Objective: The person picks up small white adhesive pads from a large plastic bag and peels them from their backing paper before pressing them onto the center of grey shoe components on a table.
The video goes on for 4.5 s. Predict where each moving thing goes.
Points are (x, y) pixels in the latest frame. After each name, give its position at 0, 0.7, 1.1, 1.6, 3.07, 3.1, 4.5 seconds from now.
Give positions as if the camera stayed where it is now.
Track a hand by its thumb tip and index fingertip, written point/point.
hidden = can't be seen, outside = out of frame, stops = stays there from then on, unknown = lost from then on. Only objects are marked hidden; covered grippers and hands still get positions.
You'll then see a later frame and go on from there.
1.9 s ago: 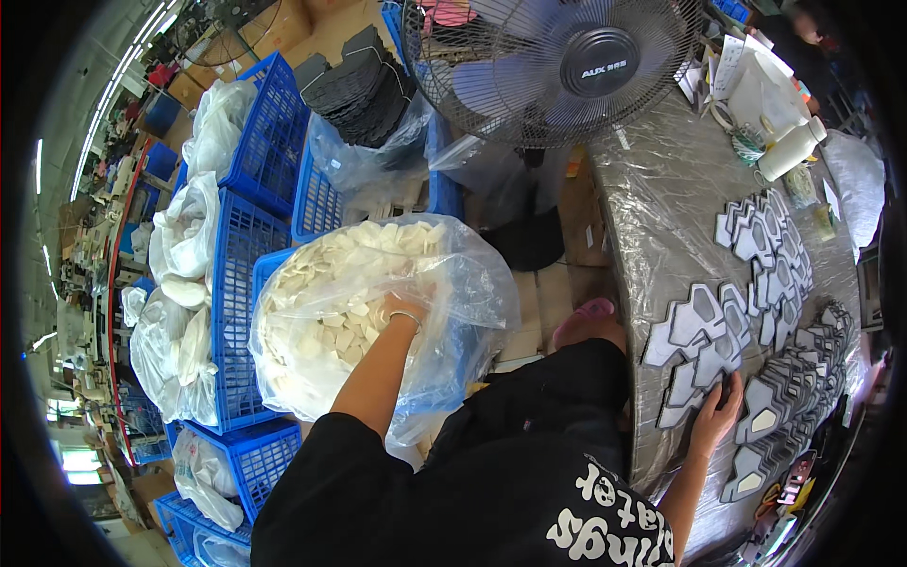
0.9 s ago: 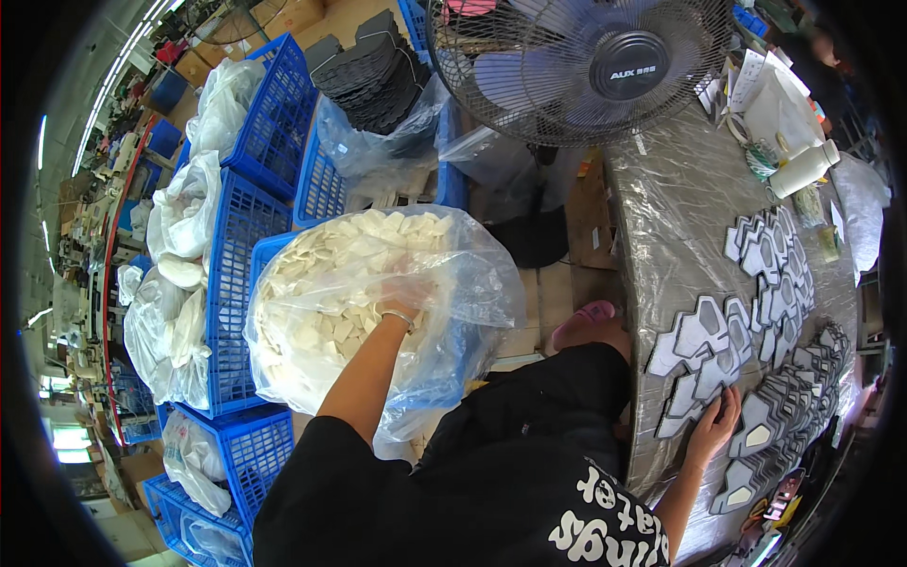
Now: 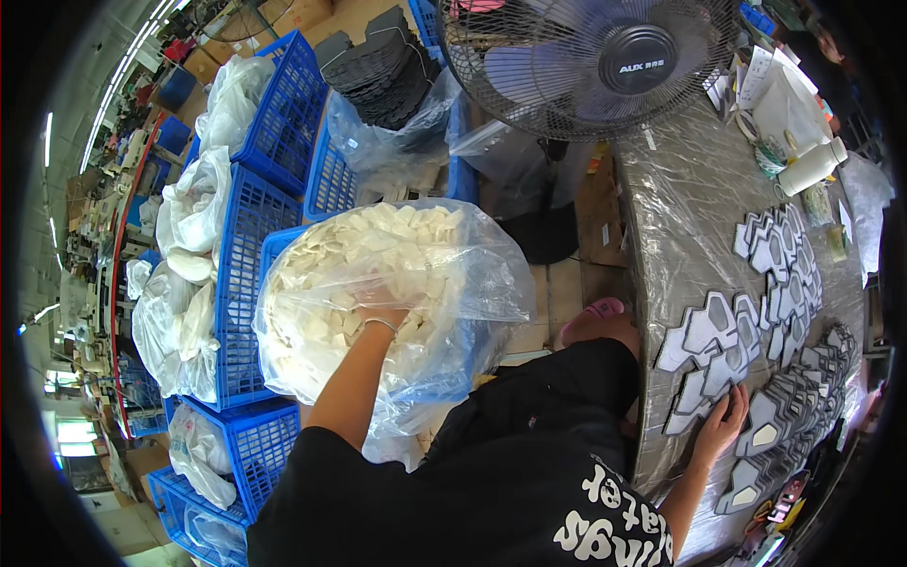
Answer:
left hand: (417, 292)/(393, 264) (429, 288)/(405, 280) (428, 292)/(404, 280) (418, 283)/(399, 262) (398, 304)/(378, 282) (399, 308)/(379, 288) (678, 322)/(684, 300)
right hand: (728, 398)/(736, 387) (725, 400)/(733, 388) (724, 400)/(731, 389) (721, 399)/(729, 389) (727, 399)/(732, 387) (727, 399)/(732, 387) (695, 416)/(713, 410)

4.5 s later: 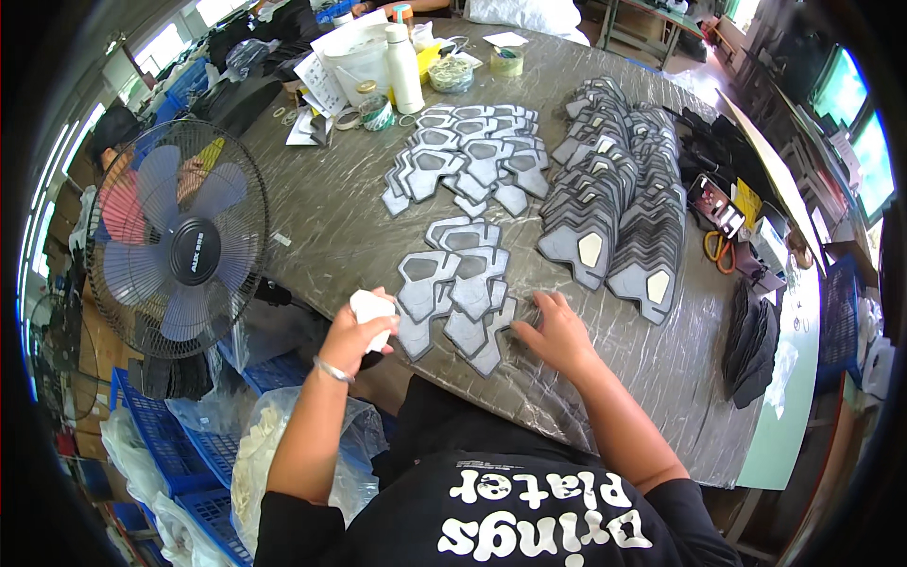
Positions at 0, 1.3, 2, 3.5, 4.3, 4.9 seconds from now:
handful of white pads: (373, 316) (504, 374) (544, 364) (512, 360) (505, 348) (508, 349)
pile of grey shoe components: (458, 291) (573, 379) (591, 369) stops
grey shoe component: (424, 283) (544, 357) (557, 353) stops
white adhesive pad: hidden hidden hidden (593, 378) (558, 354) (558, 353)
grey shoe component: (412, 335) (514, 412) (527, 404) stops
left hand: (394, 317)/(392, 295) (515, 392)/(520, 371) (552, 384)/(557, 367) (524, 369)/(534, 358) (505, 371)/(506, 364) (505, 368)/(509, 363)
right hand: (516, 325)/(533, 297) (612, 415)/(609, 408) (616, 379)/(615, 366) (603, 384)/(598, 392) (572, 363)/(574, 376) (571, 362)/(575, 375)

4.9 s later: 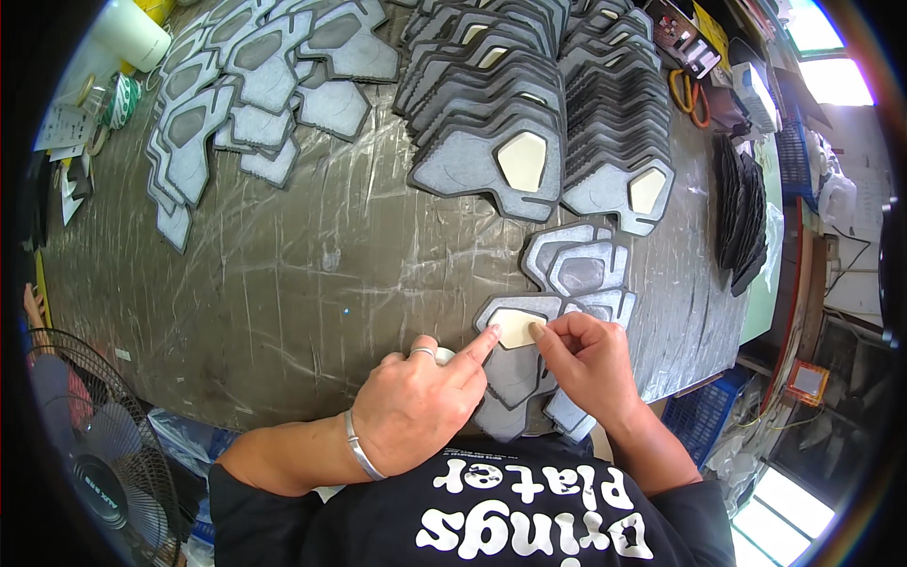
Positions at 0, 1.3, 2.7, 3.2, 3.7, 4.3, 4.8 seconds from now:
handful of white pads: (442, 357) (442, 353) (448, 397) (443, 398) (457, 364) (472, 350) (462, 331)
grey shoe component: (514, 344) (514, 344) (521, 360) (537, 363) (532, 362) (558, 370) (556, 384)
left hand: (453, 389)/(455, 381) (457, 386)/(456, 381) (456, 418)/(482, 399) (453, 423)/(477, 398) (480, 371)/(479, 344) (477, 341)/(473, 332) (497, 352)/(495, 326)
right hand: (537, 330)/(547, 342) (524, 336)/(540, 302) (543, 334)/(553, 316) (560, 352)/(568, 345) (558, 368)/(555, 357) (575, 390)/(566, 387) (579, 382)/(577, 379)

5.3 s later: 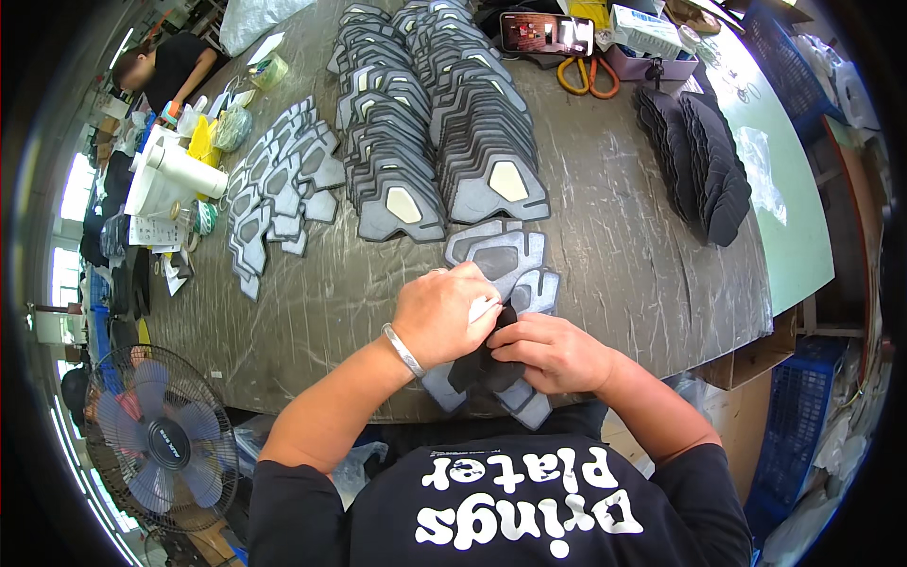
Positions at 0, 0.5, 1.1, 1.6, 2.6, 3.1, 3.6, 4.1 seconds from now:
handful of white pads: (480, 309) (473, 306) (478, 288) (473, 283) (407, 351) (412, 371) (445, 397) (405, 366)
grey shoe component: (489, 357) (493, 355) (495, 354) (614, 270) (391, 224) stops
white adhesive pad: hidden hidden hidden (638, 288) (393, 214) stops
white adhesive pad: hidden hidden hidden hidden (414, 334) (446, 344) (461, 351) (478, 363)
left hand: (493, 309)/(491, 302) (495, 308)/(492, 302) (496, 291)/(485, 288) (490, 284)/(482, 278) (386, 319)/(435, 324) (429, 352)/(438, 345) (463, 382)/(458, 367) (427, 391)/(429, 362)
right hand: (525, 366)/(502, 355) (536, 363)/(516, 353) (540, 371)/(518, 363) (632, 306)/(631, 291) (417, 355)/(410, 317) (467, 342)/(462, 327) (472, 365)/(466, 359) (495, 364)/(500, 372)

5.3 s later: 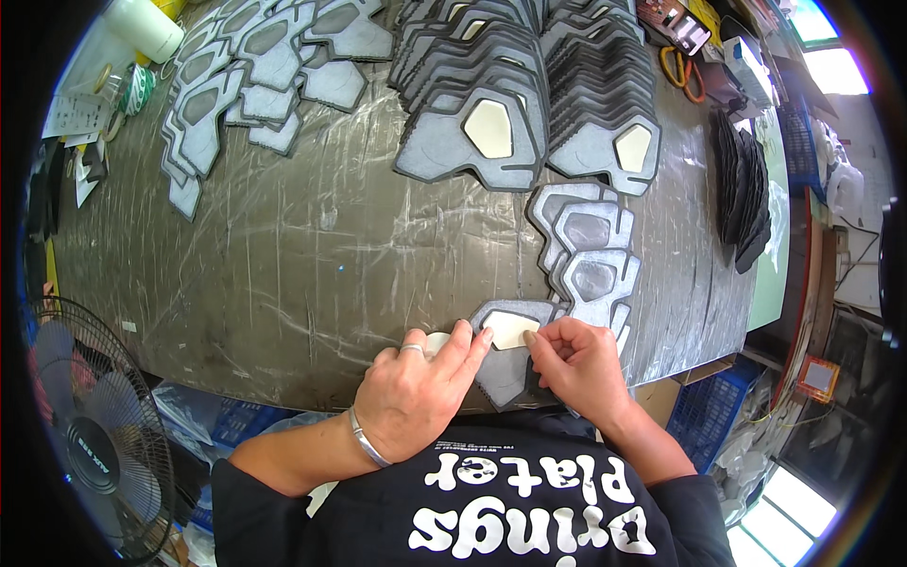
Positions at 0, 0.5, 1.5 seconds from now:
handful of white pads: (437, 343) (436, 340) (466, 360)
grey shoe component: (506, 350) (506, 350) (547, 375)
left hand: (452, 370)/(480, 335) (450, 370)/(479, 332) (498, 351)/(489, 341)
right hand: (530, 338)/(536, 349) (528, 337)/(548, 328) (568, 324)/(570, 304)

